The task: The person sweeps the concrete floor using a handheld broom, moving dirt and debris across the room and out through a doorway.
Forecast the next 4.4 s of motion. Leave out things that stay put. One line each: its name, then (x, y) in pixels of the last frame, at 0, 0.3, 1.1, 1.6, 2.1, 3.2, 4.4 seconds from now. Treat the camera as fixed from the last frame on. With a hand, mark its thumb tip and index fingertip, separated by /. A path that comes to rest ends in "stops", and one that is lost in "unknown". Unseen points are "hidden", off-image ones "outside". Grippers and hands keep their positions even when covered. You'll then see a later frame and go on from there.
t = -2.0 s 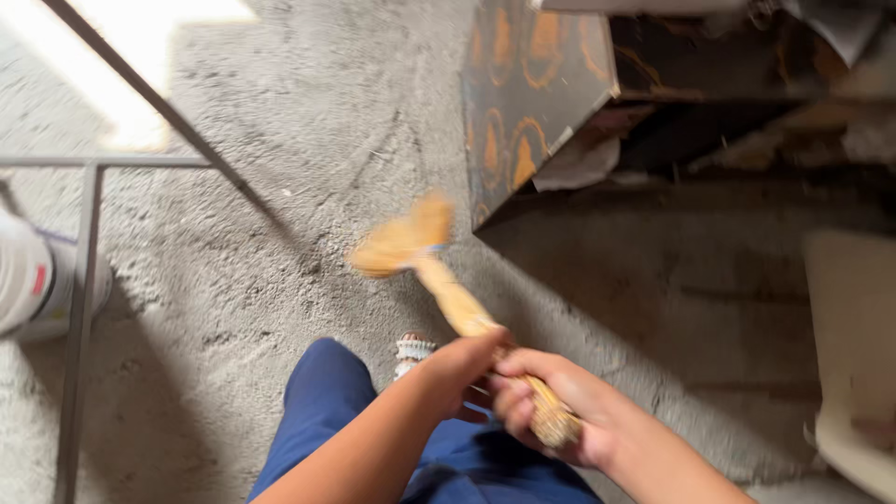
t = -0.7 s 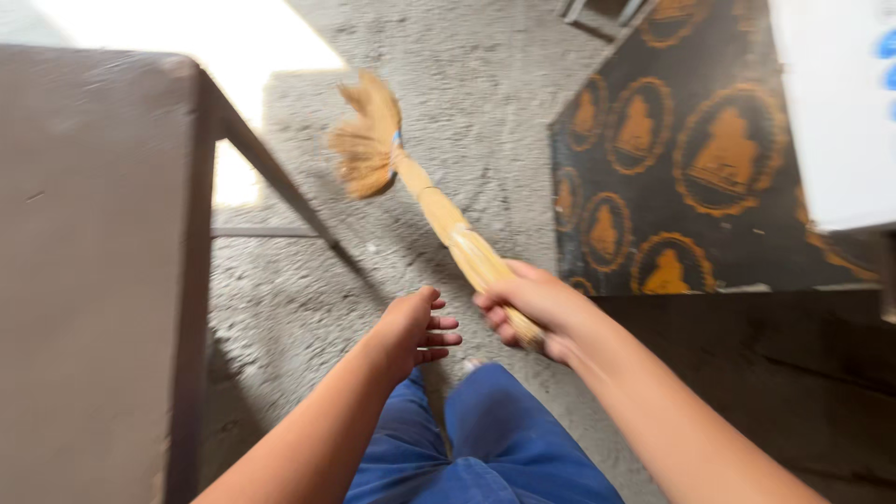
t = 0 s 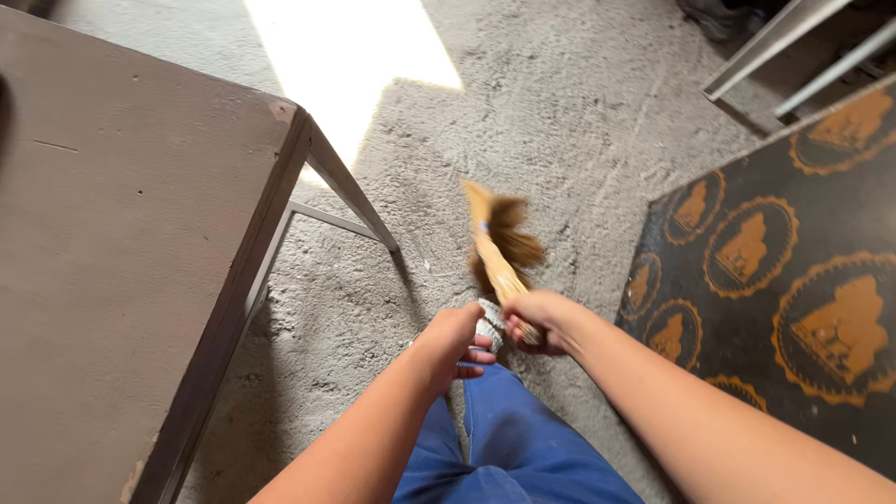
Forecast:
straw hand broom: (490, 252) (477, 180) (523, 136) outside (695, 66) outside outside
left hand: (480, 312)/(485, 324) (510, 254)/(526, 276) (523, 158)/(525, 176) (582, 35)/(594, 69) outside/(590, 5) outside outside
right hand: (500, 317)/(507, 314) (526, 283)/(519, 258) (544, 196)/(547, 190) (599, 70)/(611, 58) (685, 78)/(699, 71) outside outside

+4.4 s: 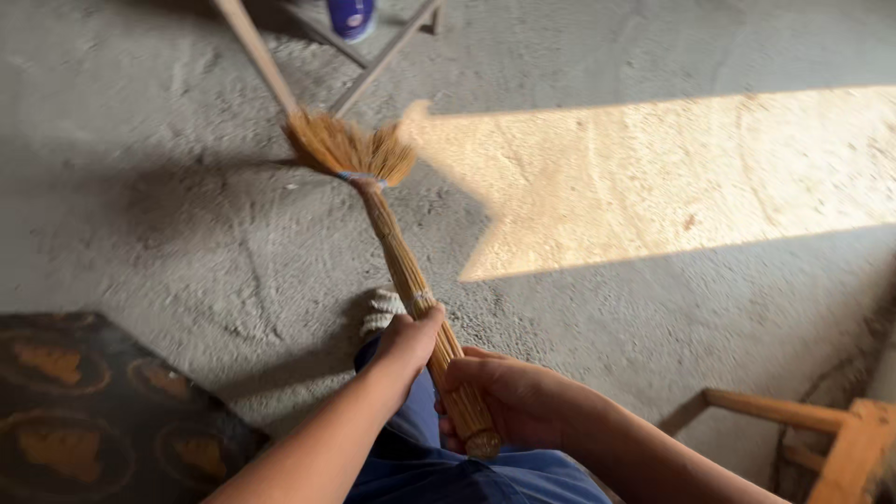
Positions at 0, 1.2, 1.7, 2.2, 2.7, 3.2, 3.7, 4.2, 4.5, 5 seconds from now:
straw hand broom: (388, 238) (266, 155) outside (65, 61) (172, 117) (232, 185) (391, 91) (497, 85) (435, 47) (541, 92)
left hand: (439, 307)/(427, 326) (256, 231)/(269, 258) (26, 209)/(59, 232) (123, 215)/(158, 232) (110, 214)/(136, 230) (223, 197)/(236, 216) (343, 187)/(348, 208) (431, 127)/(431, 147) (460, 93)/(458, 132) (403, 148)/(401, 169)
right hand: (441, 374)/(444, 381) (270, 251)/(286, 261) (49, 202)/(64, 208) (29, 145)/(52, 150) (132, 162)/(149, 167) (278, 218)/(282, 226) (460, 110)/(463, 114) (549, 119)/(535, 132) (477, 119)/(488, 123) (598, 109)/(588, 120)

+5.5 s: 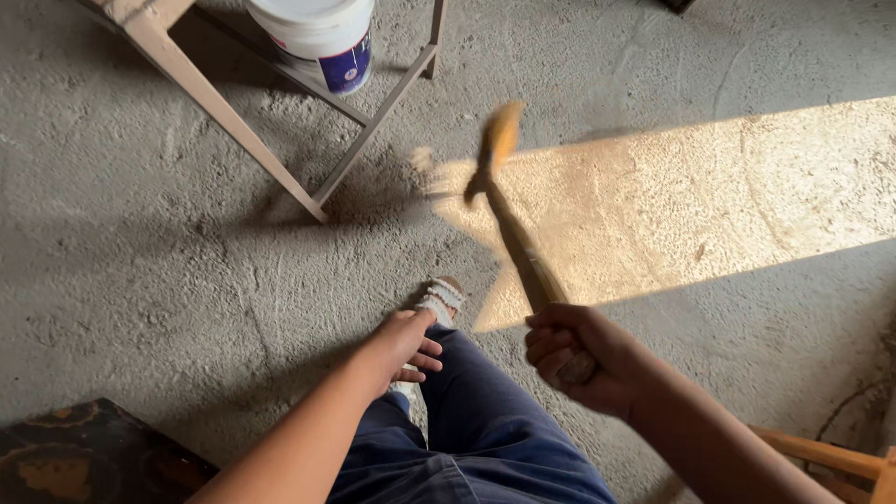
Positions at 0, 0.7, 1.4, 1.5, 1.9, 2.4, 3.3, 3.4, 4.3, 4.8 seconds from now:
straw hand broom: (510, 228) (553, 320) (659, 447) (571, 471) (639, 374) (423, 318) (341, 285) (362, 266) (516, 139) (597, 141)
left hand: (430, 311)/(432, 324) (463, 405)/(467, 401) (609, 459)/(609, 467) (599, 454)/(611, 475) (650, 429)/(632, 421) (448, 329)/(459, 344) (401, 316)/(410, 335) (397, 309)/(404, 324) (514, 198)/(509, 236) (543, 118)/(529, 141)
right hand: (541, 317)/(548, 321) (630, 339)/(619, 347) outside outside (717, 402)/(707, 413) (502, 409)/(506, 418) (419, 348)/(417, 351) (435, 295)/(433, 301) (536, 227)/(536, 232) (647, 202)/(629, 214)

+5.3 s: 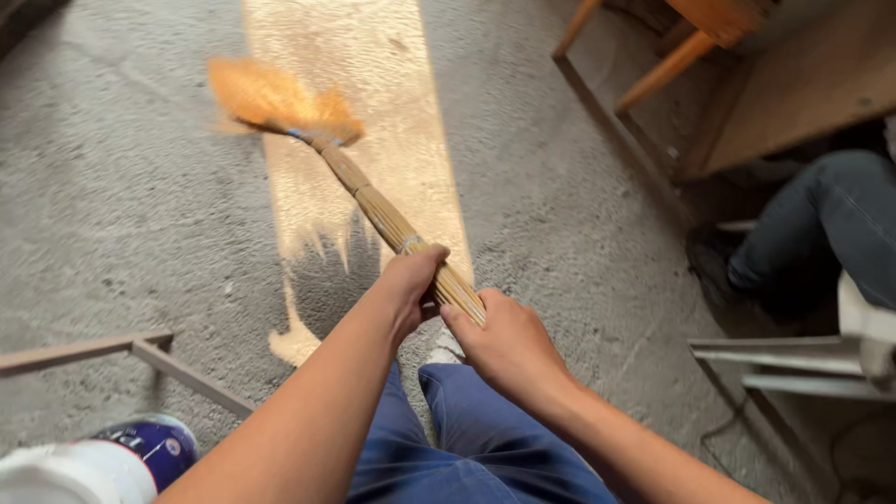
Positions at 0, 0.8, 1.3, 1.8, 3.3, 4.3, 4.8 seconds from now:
straw hand broom: (357, 185) (621, 386) (443, 108) (707, 217) (644, 75) (747, 97) outside
left hand: (447, 243)/(453, 260) (522, 293)/(520, 307) (460, 159)/(469, 188) (578, 153)/(573, 178) (663, 79)/(650, 108) (759, 67)/(745, 89) (744, 50)/(723, 77)
right hand: (452, 311)/(471, 326) (584, 381)/(592, 385) (468, 188)/(468, 186) (680, 258)/(690, 262) (686, 137)/(681, 131) (793, 129)/(786, 124) (857, 52)/(823, 39)

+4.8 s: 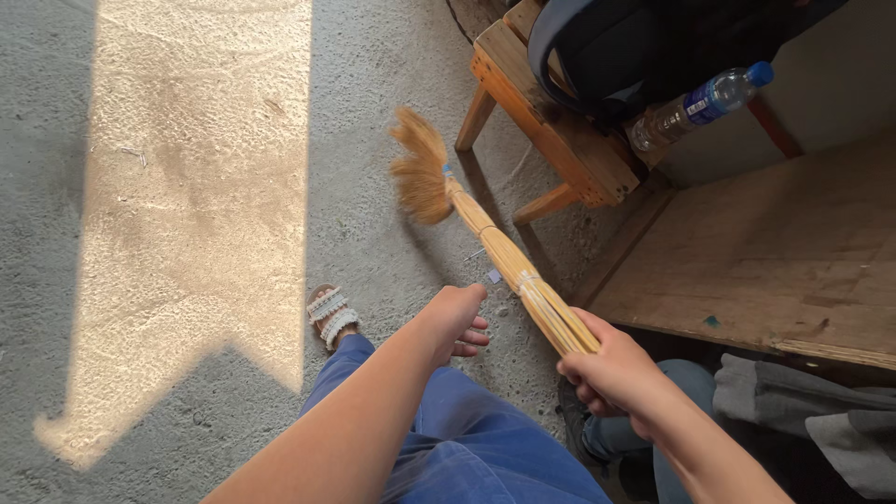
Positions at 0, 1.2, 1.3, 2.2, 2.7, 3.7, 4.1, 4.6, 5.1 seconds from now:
straw hand broom: (483, 228) (505, 291) (478, 315) outside (340, 306) (201, 67) outside outside (58, 99)
left hand: (479, 293)/(475, 303) (455, 307)/(455, 318) (443, 311)/(441, 319) (295, 72)/(325, 103) (364, 266)/(380, 275) (267, 267)/(276, 268) (161, 492)/(196, 451) outside/(108, 502) outside
right hand: (561, 366)/(559, 312) (517, 400)/(524, 384) (489, 372)/(495, 370) (336, 45)/(331, 82) (429, 225)/(433, 208) (256, 100)/(271, 83) (168, 501)/(176, 478) (53, 436)/(101, 433) outside/(106, 22)

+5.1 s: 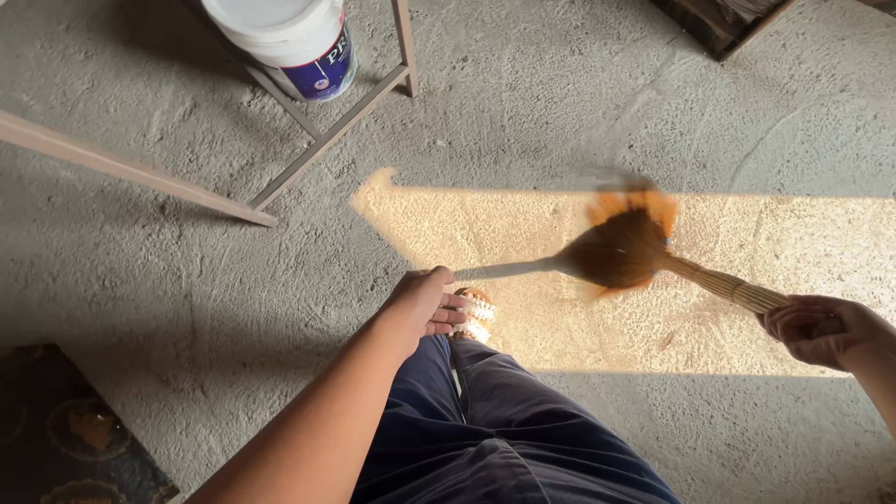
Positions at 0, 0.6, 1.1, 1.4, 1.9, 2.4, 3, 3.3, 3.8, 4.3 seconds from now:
straw hand broom: (676, 266) (444, 97) (423, 104) (585, 109) outside outside outside outside outside outside
left hand: (447, 274)/(454, 281) (450, 156)/(453, 186) (376, 107)/(380, 133) (403, 82)/(407, 109) outside/(518, 5) outside outside outside outside outside
right hand: (786, 302)/(758, 319) (496, 198)/(492, 208) (520, 167)/(508, 184) (626, 141)/(611, 154) outside outside outside outside outside outside

